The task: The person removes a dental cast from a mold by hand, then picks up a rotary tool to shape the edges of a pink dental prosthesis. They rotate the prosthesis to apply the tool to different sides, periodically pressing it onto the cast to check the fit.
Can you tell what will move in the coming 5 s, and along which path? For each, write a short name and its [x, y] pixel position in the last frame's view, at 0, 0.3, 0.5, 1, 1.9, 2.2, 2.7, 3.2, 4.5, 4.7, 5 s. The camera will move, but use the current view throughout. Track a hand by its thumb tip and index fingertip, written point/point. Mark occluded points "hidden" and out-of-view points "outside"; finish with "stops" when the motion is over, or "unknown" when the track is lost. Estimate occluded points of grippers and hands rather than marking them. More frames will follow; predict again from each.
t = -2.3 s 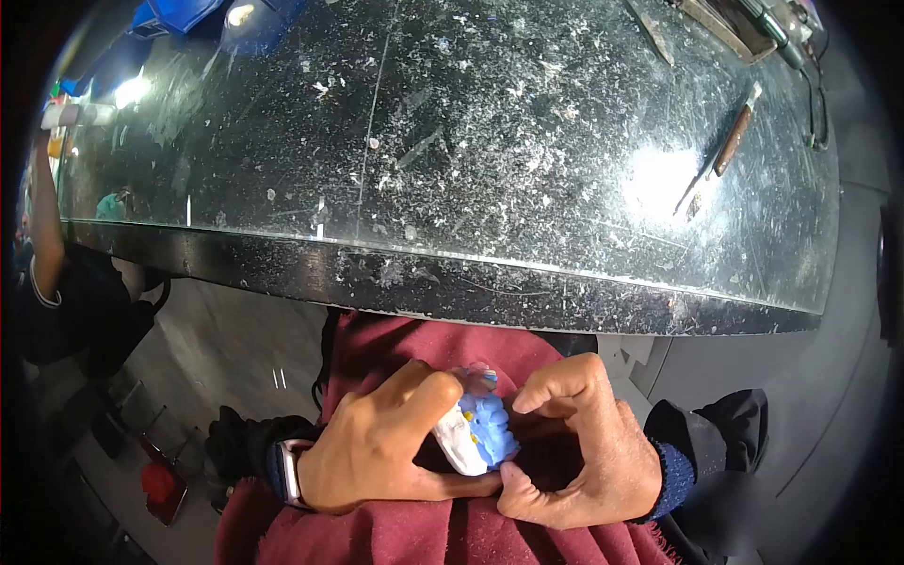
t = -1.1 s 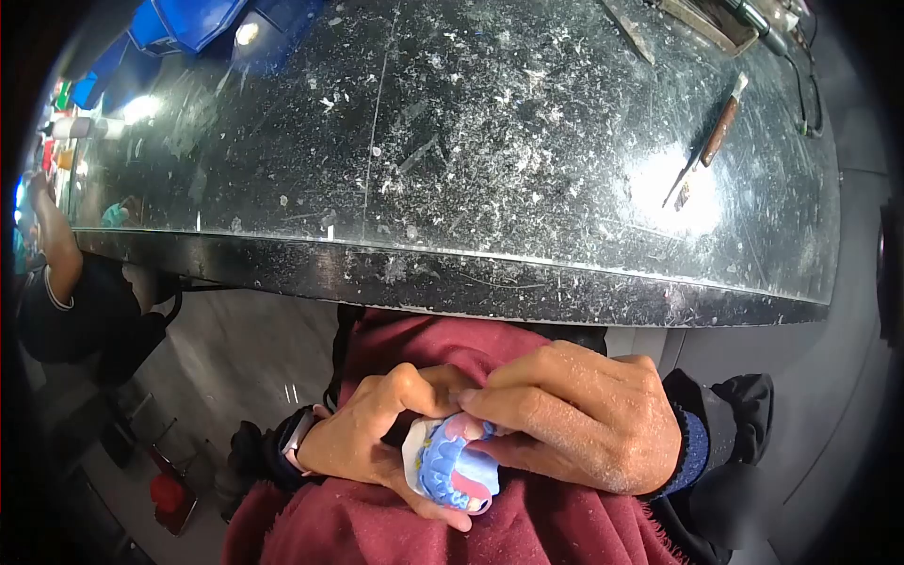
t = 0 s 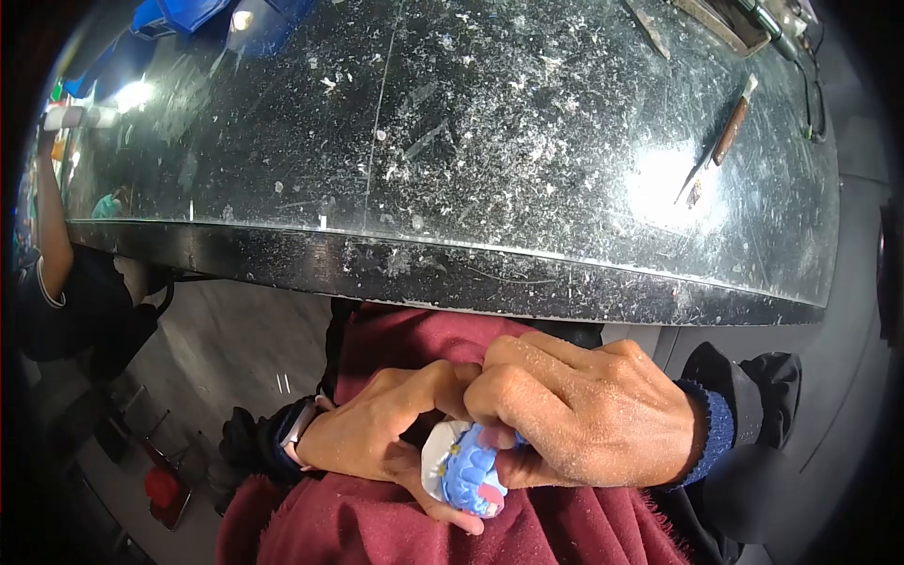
blue dental cast with white base: [460, 469] [460, 468] [463, 470] [454, 453] [386, 184] [363, 81] [428, 103] stops
pink dental prosthesis: [493, 460] [493, 459] [497, 479] [490, 464] [633, 52] [615, 28] [632, 53] [635, 41] outside [641, 5] [638, 20]
small blue cast fragment: hidden hidden hidden hidden [685, 19] [655, 30] [649, 65] [653, 59] [638, 9] [651, 21] [655, 41]
left hand: [476, 520]/[474, 421] [472, 522]/[474, 415] [470, 520]/[483, 415] [470, 514]/[458, 405] [433, 365]/[317, 85] [417, 198]/[319, 35] [624, 145]/[591, 5] [612, 99]/[585, 20] [644, 54]/outside [650, 59]/outside [649, 67]/[623, 10]
right hand: [479, 464]/[503, 410] [485, 456]/[482, 401] [489, 461]/[481, 402] [486, 436]/[489, 400] [649, 55]/outside [650, 54]/outside [646, 93]/[630, 23] [678, 68]/outside [686, 48]/outside [692, 46]/outside [675, 49]/outside

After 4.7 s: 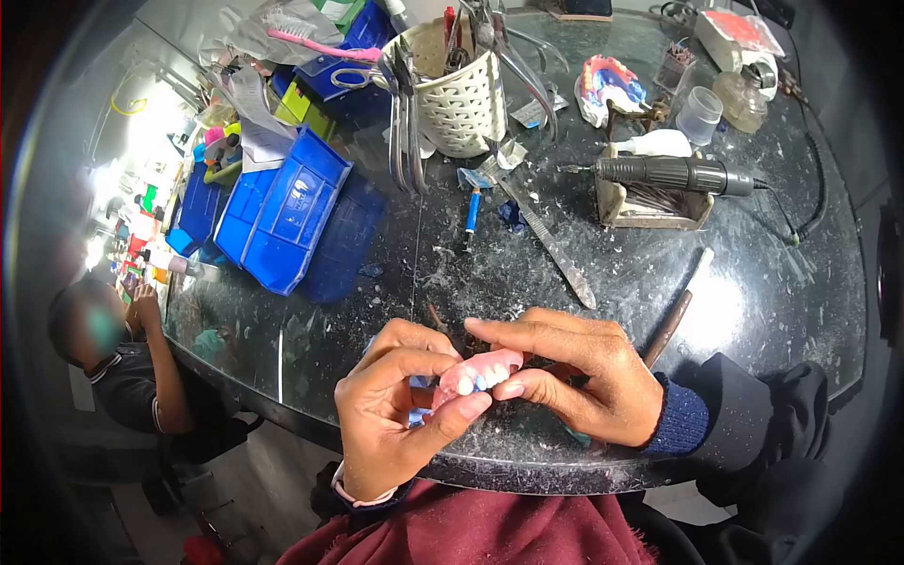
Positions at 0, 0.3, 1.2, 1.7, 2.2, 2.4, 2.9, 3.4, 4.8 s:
small blue cast fragment: [477, 387] [488, 389] [491, 369] [490, 369] [494, 366] [496, 365] [500, 362] [492, 366] hidden
left hand: [484, 401]/[465, 368] [492, 397]/[476, 372] [491, 399]/[478, 365] [490, 390]/[478, 365] [506, 413]/[486, 347] [495, 402]/[483, 337] [487, 407]/[481, 347] [472, 402]/[475, 349] [480, 427]/[474, 364]
right hand: [504, 391]/[475, 327] [509, 381]/[478, 339] [521, 370]/[491, 334] [523, 376]/[490, 334] [516, 387]/[507, 346] [510, 377]/[509, 343] [512, 382]/[504, 349] [505, 390]/[505, 355] [502, 391]/[513, 370]

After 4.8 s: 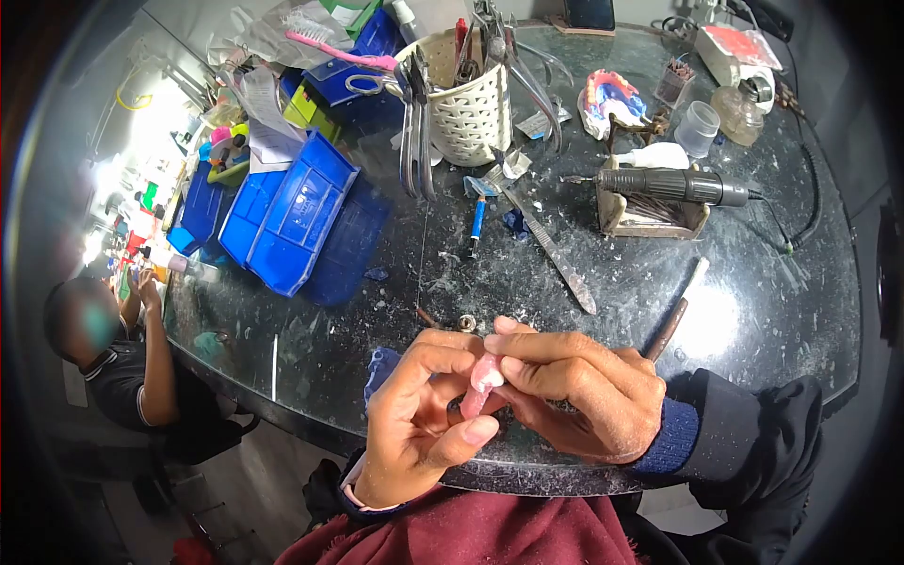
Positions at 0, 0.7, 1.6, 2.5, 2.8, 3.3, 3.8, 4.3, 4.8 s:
pink dental prosthesis: [480, 384] [480, 384] [483, 389] [474, 392] [478, 392] [476, 390] [474, 386] [466, 387] [256, 364]
small blue cast fragment: hidden hidden hidden [498, 382] [496, 385] [493, 390] [495, 381] [503, 386] [529, 320]
left hand: [491, 422]/[482, 363] [494, 428]/[484, 366] [490, 437]/[486, 368] [482, 432]/[481, 367] [476, 434]/[487, 369] [478, 429]/[487, 367] [483, 432]/[479, 371] [470, 420]/[472, 362] [225, 366]/[259, 316]
right hand: [509, 390]/[521, 368] [507, 396]/[519, 370] [509, 404]/[539, 389] [506, 399]/[500, 360] [509, 403]/[515, 374] [514, 402]/[510, 362] [505, 390]/[507, 362] [516, 401]/[514, 364] [524, 343]/[520, 310]

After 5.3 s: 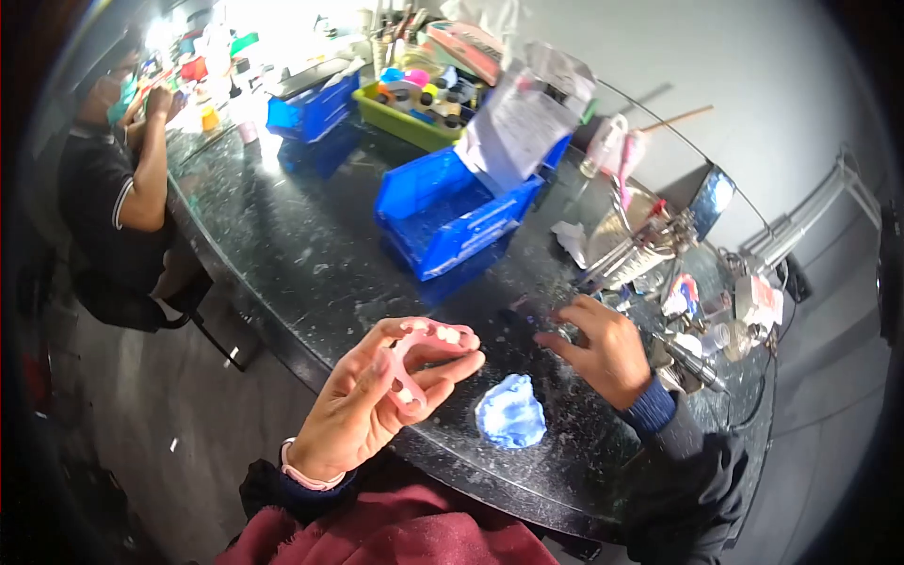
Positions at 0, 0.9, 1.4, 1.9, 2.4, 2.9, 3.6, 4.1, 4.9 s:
pink dental prosthesis: [417, 356] [542, 407] [636, 396] [638, 412] [674, 442] [664, 444] [659, 481] stops
gray rotary handpiece: [692, 364] [692, 364] [688, 342] [714, 401] [694, 452] [706, 462] [670, 467] [663, 472] [663, 473]
small blue cast fragment: [582, 371] [528, 317] stops
left hand: [386, 348]/[428, 322] [521, 403]/[563, 382] [630, 436]/[642, 366] [640, 452]/[642, 400] [668, 489]/[685, 432] [667, 473]/[676, 419] [653, 477]/[675, 435] [660, 474]/[664, 443] [653, 478]/[671, 438]
right hand: [549, 338]/[561, 322] [687, 369]/[689, 340] [691, 366]/[698, 327] [713, 394]/[713, 377] [672, 487]/[688, 439] [671, 461]/[680, 429] [667, 500]/[661, 463] stops

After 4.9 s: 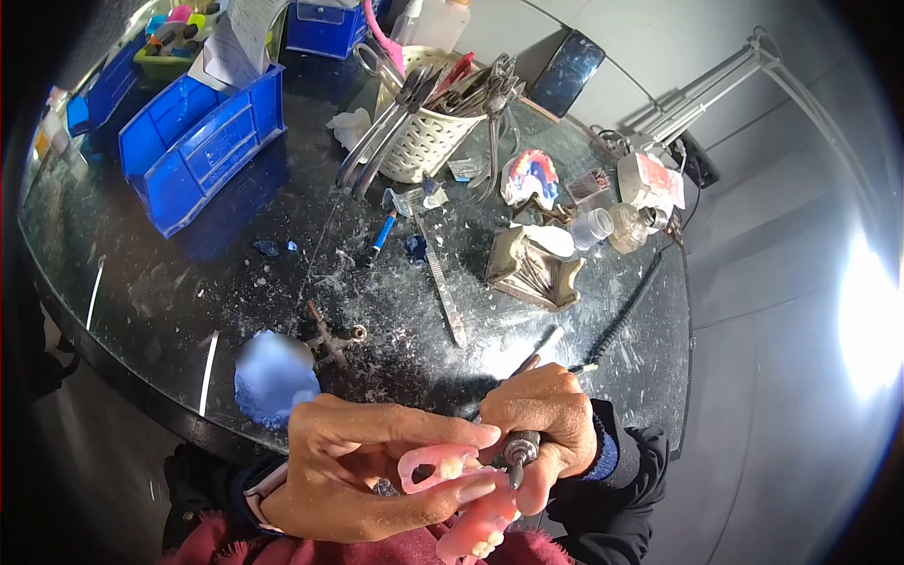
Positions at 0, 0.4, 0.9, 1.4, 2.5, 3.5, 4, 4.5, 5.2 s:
pink dental prosthesis: [466, 501] [471, 495] [469, 493] [453, 480] [449, 460] [454, 450] [454, 442] [450, 441] [449, 461]
gray rotary handpiece: [524, 444] [529, 434] [521, 438] [536, 425] [524, 418] [511, 412] [507, 412] [502, 407] [517, 408]
left hand: [464, 495]/[484, 431] [483, 483]/[435, 429] [457, 480]/[452, 425] [444, 467]/[445, 408] [432, 450]/[438, 393] [439, 442]/[427, 395] [437, 432]/[428, 386] [434, 427]/[422, 387] [446, 439]/[426, 381]
right hand: [515, 523]/[493, 447] [518, 518]/[497, 442] [515, 519]/[486, 443] [500, 502]/[514, 425] [474, 471]/[524, 404] [478, 456]/[531, 400] [475, 450]/[531, 400] [474, 444]/[530, 400] [486, 454]/[526, 394]

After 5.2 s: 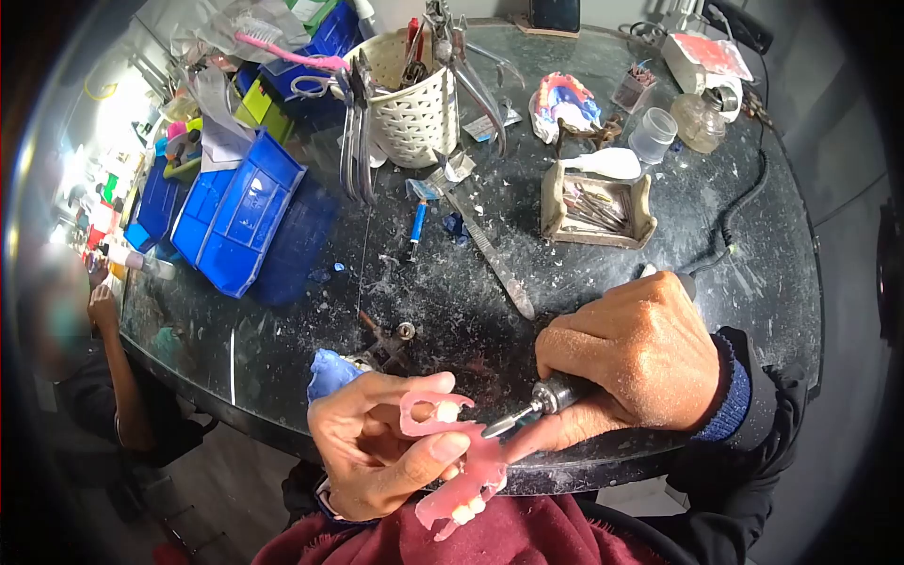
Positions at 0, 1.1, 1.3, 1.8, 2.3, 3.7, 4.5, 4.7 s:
gray rotary handpiece: [565, 391] [565, 399] [559, 398] [559, 408] stops
left hand: [454, 439]/[435, 375] [458, 440]/[449, 380] [459, 446]/[454, 383] [458, 449]/[456, 382] [460, 452]/[457, 386] [462, 449]/[462, 380] [458, 466]/[467, 394] [458, 463]/[465, 389]
right hand: [525, 450]/[575, 371] [525, 454]/[579, 376] [524, 457]/[569, 377] [525, 467]/[569, 383] [528, 469]/[571, 385] [525, 454]/[578, 377] [521, 463]/[553, 381] [518, 466]/[550, 383]

